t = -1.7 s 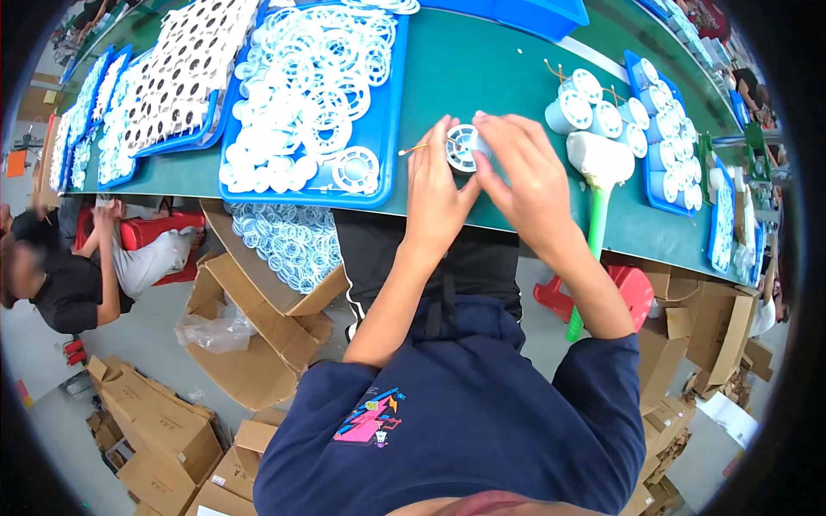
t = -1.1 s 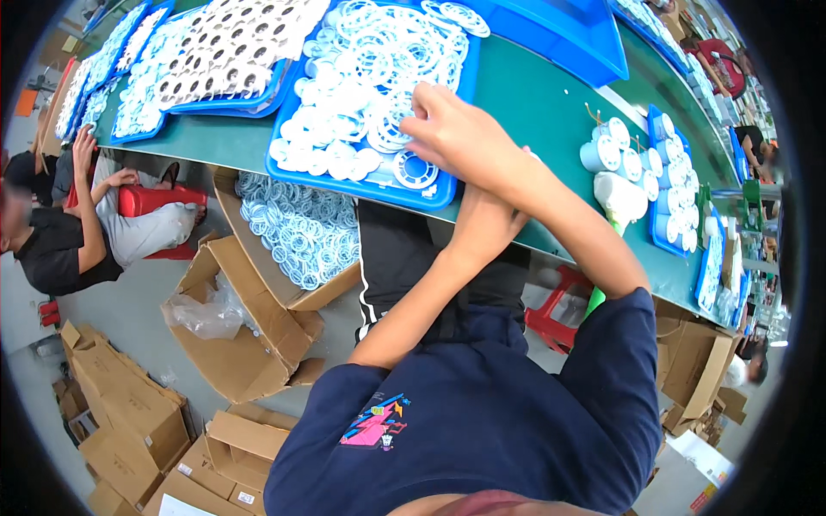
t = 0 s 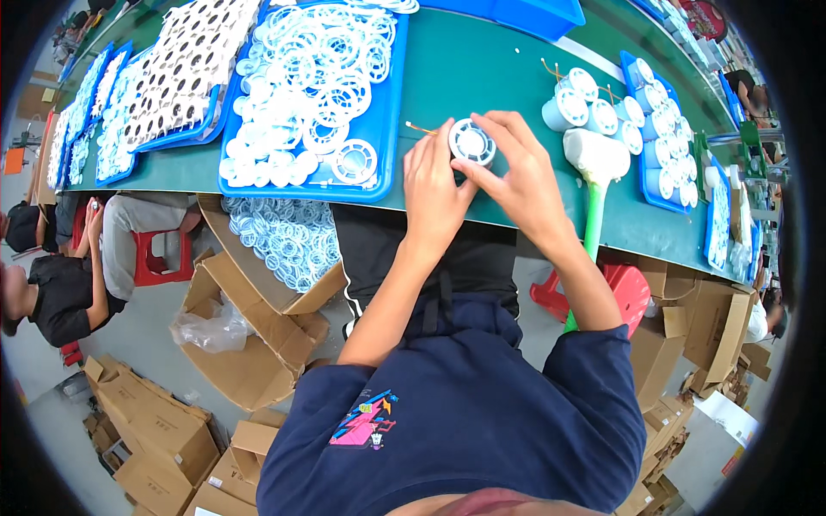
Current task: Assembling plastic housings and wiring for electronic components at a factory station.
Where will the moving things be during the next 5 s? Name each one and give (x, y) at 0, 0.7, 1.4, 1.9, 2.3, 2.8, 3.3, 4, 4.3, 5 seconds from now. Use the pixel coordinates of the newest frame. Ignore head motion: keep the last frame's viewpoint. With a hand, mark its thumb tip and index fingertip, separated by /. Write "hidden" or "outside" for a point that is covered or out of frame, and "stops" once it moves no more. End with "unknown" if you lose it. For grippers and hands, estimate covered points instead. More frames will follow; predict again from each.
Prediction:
green-handled mallet with wrapped head: (596, 175) (596, 175) (596, 175) (601, 189) (562, 114) (524, 199) (504, 95) (590, 192) (593, 173) (593, 173)
large blue plastic bin: (516, 13) (516, 13) (516, 13) (516, 13) (516, 13) (516, 13) (516, 13) (516, 13) (516, 13) outside
pale blue cylindrical housing with wire: (470, 144) (471, 143) (478, 146) (475, 150) (476, 149) (471, 140) (477, 156) (520, 126) (543, 125) (543, 125)
left hand: (474, 170)/(449, 122) (481, 170)/(447, 115) (497, 169)/(458, 120) (499, 170)/(461, 127) (495, 167)/(450, 119) (475, 166)/(429, 113) (494, 178)/(430, 118) (522, 152)/(500, 107) (476, 86)/(462, 29) outside
right hand: (462, 167)/(476, 121) (466, 165)/(473, 121) (472, 167)/(487, 123) (598, 215)/(611, 199) (550, 141)/(551, 145) (528, 231)/(540, 181) (531, 122)/(539, 106) (589, 220)/(604, 184) (604, 190)/(622, 159) outside/(549, 1)

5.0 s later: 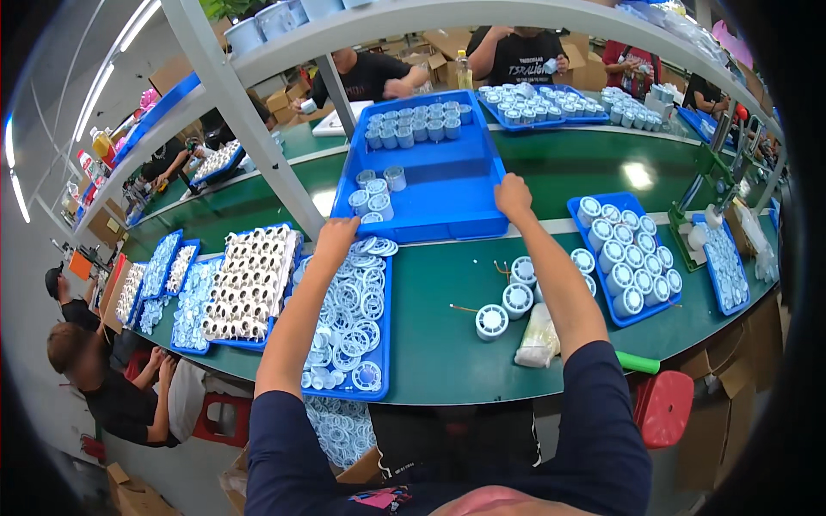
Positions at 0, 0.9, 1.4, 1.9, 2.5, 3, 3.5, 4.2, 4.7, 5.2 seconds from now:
large blue plastic bin: (419, 168) (415, 161) (419, 170) (415, 187) stops
pale blue cylindrical housing with wire: hidden hidden hidden hidden hidden hidden hidden (450, 253) (442, 337) (457, 352)
pale blue cylindrical housing with wire: hidden hidden hidden hidden hidden hidden (421, 192) (415, 235) (404, 324) (404, 324)
pale blue cylindrical housing with wire: hidden hidden hidden hidden hidden hidden hidden (433, 210) (422, 312) (422, 312)
left hand: (353, 237)/(352, 228) (350, 238)/(354, 233) (351, 235)/(355, 230) (410, 341)/(413, 327) (473, 401)/(472, 399) (459, 403)/(456, 397) (481, 412)/(466, 381) (449, 374)/(423, 347) (462, 360)/(424, 331) (468, 370)/(448, 340)
right hand: (500, 185)/(504, 184) (502, 187)/(514, 190) (502, 184)/(514, 187) (479, 184)/(484, 169) (451, 221)/(424, 210) (447, 216)/(424, 217) (444, 192)/(425, 185) (455, 240)/(420, 228) (472, 326)/(457, 308) (349, 383)/(330, 376)

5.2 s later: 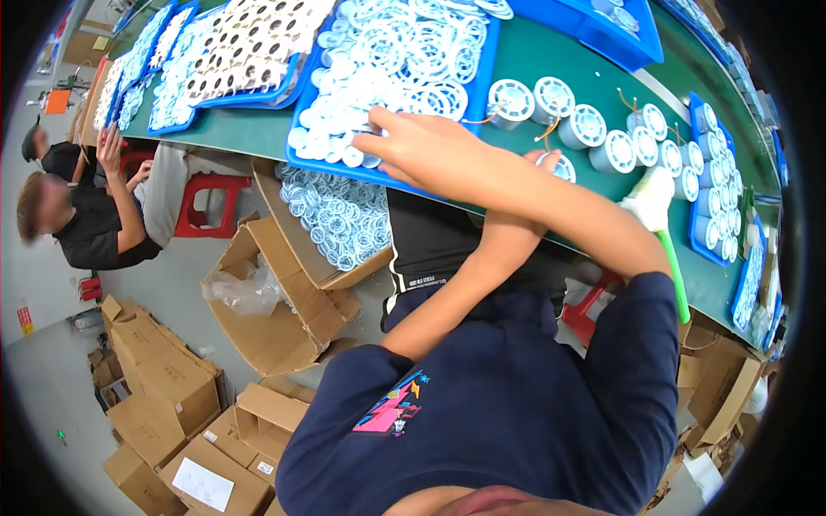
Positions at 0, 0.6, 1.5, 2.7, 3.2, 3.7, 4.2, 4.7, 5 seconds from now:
green-handled mallet with wrapped head: (653, 213) (653, 213) (653, 213) (653, 213) (653, 213) (650, 217) (623, 164) (599, 258) (581, 169)
pale blue cylindrical housing with wire: (555, 169) (553, 182) (558, 186) (551, 189) (551, 186) (556, 190) (555, 189) (552, 185) (556, 204)
pale blue spoked plastic ring: hidden hidden (466, 63) (556, 185) (557, 183) (558, 188) (557, 188) (557, 182) hidden
small white round cap: hidden (559, 152) (559, 185) hidden hidden hidden hidden hidden hidden
left hand: (556, 198)/(550, 150) (557, 204)/(552, 150) (564, 209)/(549, 158) (540, 214)/(545, 161) (546, 213)/(543, 153) (559, 215)/(548, 159) (557, 219)/(544, 151) (551, 214)/(526, 137) (551, 220)/(523, 147)
right hand: (396, 163)/(371, 149) (558, 156)/(564, 161) (460, 84)/(477, 51) (550, 212)/(561, 160) (551, 210)/(559, 160) (651, 250)/(666, 225) (638, 213)/(632, 208) (599, 288)/(621, 238) (601, 213)/(609, 174)

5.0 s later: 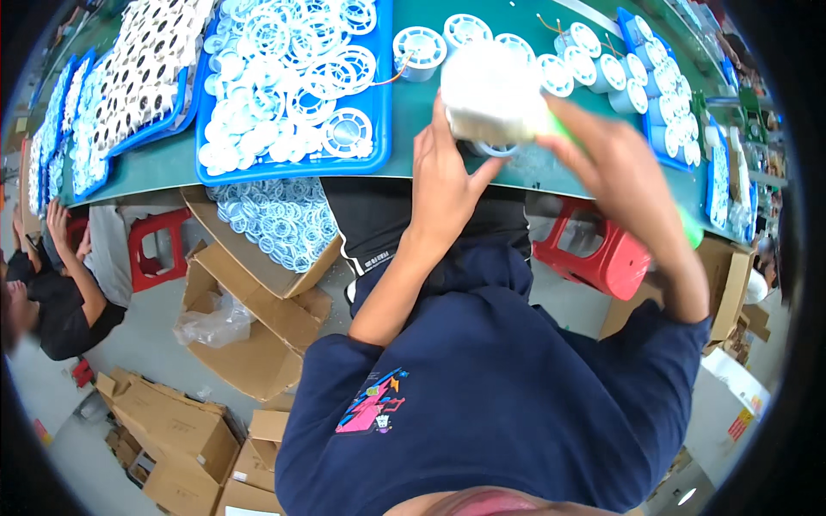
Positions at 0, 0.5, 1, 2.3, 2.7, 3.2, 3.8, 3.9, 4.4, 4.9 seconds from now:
green-handled mallet with wrapped head: (510, 101) (613, 194) (598, 144) (601, 97) stops
pale blue cylindrical housing with wire: (493, 146) (539, 146) (591, 94) hidden hidden hidden hidden hidden hidden hidden
pale blue cylindrical housing with wire: (514, 49) (514, 49) (514, 49) hidden (476, 129) (470, 131) (477, 129) (475, 131) (490, 141) (493, 144)
pale blue spoked plastic ring: hidden hidden hidden hidden hidden (410, 67) (530, 123) (538, 128) (491, 140) (495, 141)
small white round cap: hidden hidden hidden (362, 110) (479, 130) (477, 135) (469, 135) (469, 135) hidden hidden
left hand: (492, 163)/(441, 96) (541, 172)/(532, 125) (521, 145)/(506, 110) (479, 161)/(462, 109) (485, 160)/(463, 108) (487, 157)/(457, 110) (483, 161)/(454, 107) (479, 164)/(451, 111) (491, 168)/(464, 124) (488, 169)/(469, 123)
right hand: (545, 142)/(543, 98) (616, 227)/(621, 207) (597, 184)/(612, 159) (380, 118)/(371, 102) (477, 120)/(473, 98) (435, 78)/(437, 61) (529, 149)/(531, 112) (529, 149)/(540, 108) (470, 164)/(500, 114) (477, 166)/(500, 115)

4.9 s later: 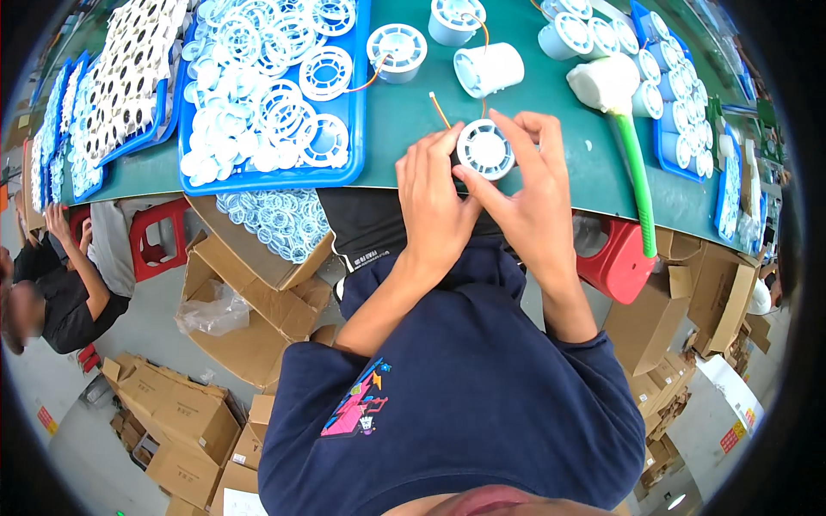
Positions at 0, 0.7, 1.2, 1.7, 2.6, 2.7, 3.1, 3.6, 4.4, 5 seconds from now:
green-handled mallet with wrapped head: (613, 103) (613, 103) (620, 106) (601, 145) (569, 110) (605, 90) (623, 129) (631, 127) (631, 127) (582, 169)
pale blue cylindrical housing with wire: (489, 70) (489, 70) (489, 70) (489, 70) (489, 70) (489, 70) (489, 70) (489, 70) (515, 115) (523, 113)
pale blue cylindrical housing with wire: (483, 152) (493, 150) (529, 142) (530, 147) (522, 157) (521, 157) (557, 175) (606, 133) stops
pale blue spoked plastic ring: (487, 148) (494, 149) (529, 140) (528, 143) hidden hidden hidden hidden hidden hidden
left hand: (481, 175)/(459, 126) (506, 178)/(472, 121) (535, 174)/(516, 111) (530, 174)/(515, 110) (530, 180)/(481, 90) (529, 187)/(482, 96) (549, 204)/(549, 148) (483, 178)/(471, 149) (527, 143)/(495, 71) (519, 146)/(496, 86)
right hand: (466, 175)/(494, 120) (494, 172)/(524, 117) (623, 143)/(632, 132) (607, 190)/(601, 193) (600, 165)/(608, 132) (628, 152)/(628, 132) (633, 169)/(644, 150) (562, 158)/(560, 111) (634, 155)/(655, 136) (588, 228)/(603, 201)

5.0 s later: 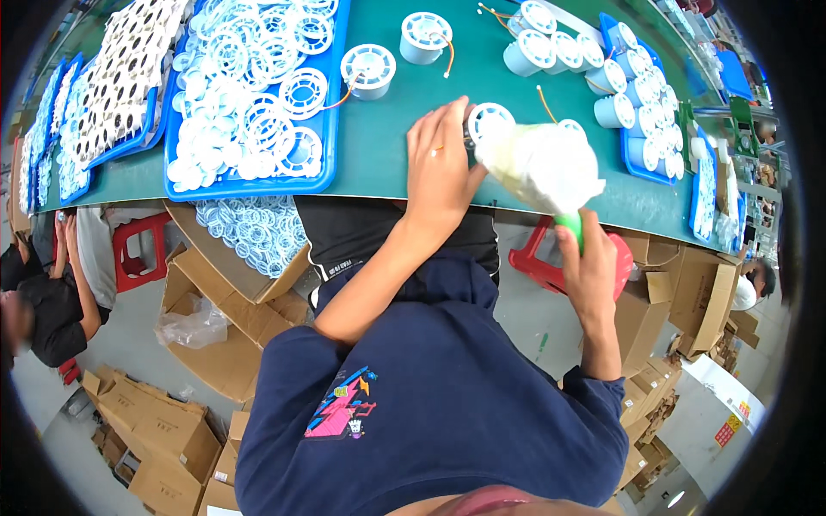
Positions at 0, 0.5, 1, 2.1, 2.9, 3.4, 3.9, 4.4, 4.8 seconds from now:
green-handled mallet with wrapped head: (547, 178) (506, 151) (665, 138) (647, 157) (538, 146) (538, 123) stops
pale blue cylindrical housing with wire: (488, 126) (493, 121) (498, 114) (589, 141) (586, 124) stops
pale blue cylindrical housing with wire: (368, 71) (368, 71) (368, 71) (368, 71) (368, 71) (412, 55) (418, 102) stops
left hand: (486, 159)/(463, 101) (487, 159)/(466, 102) (521, 130)/(477, 110) (569, 160)/(561, 97) (432, 103)/(356, 61) (428, 86)/(412, 58) (452, 142)/(436, 87) (443, 140)/(418, 85) (439, 142)/(406, 90)
right hand: (555, 235)/(570, 208) (569, 201)/(585, 162) (656, 191)/(647, 197) (650, 206)/(640, 193) (556, 188)/(569, 162) (387, 150)/(352, 131) (265, 178)/(251, 169) (446, 119)/(452, 93) (369, 121)/(353, 97)

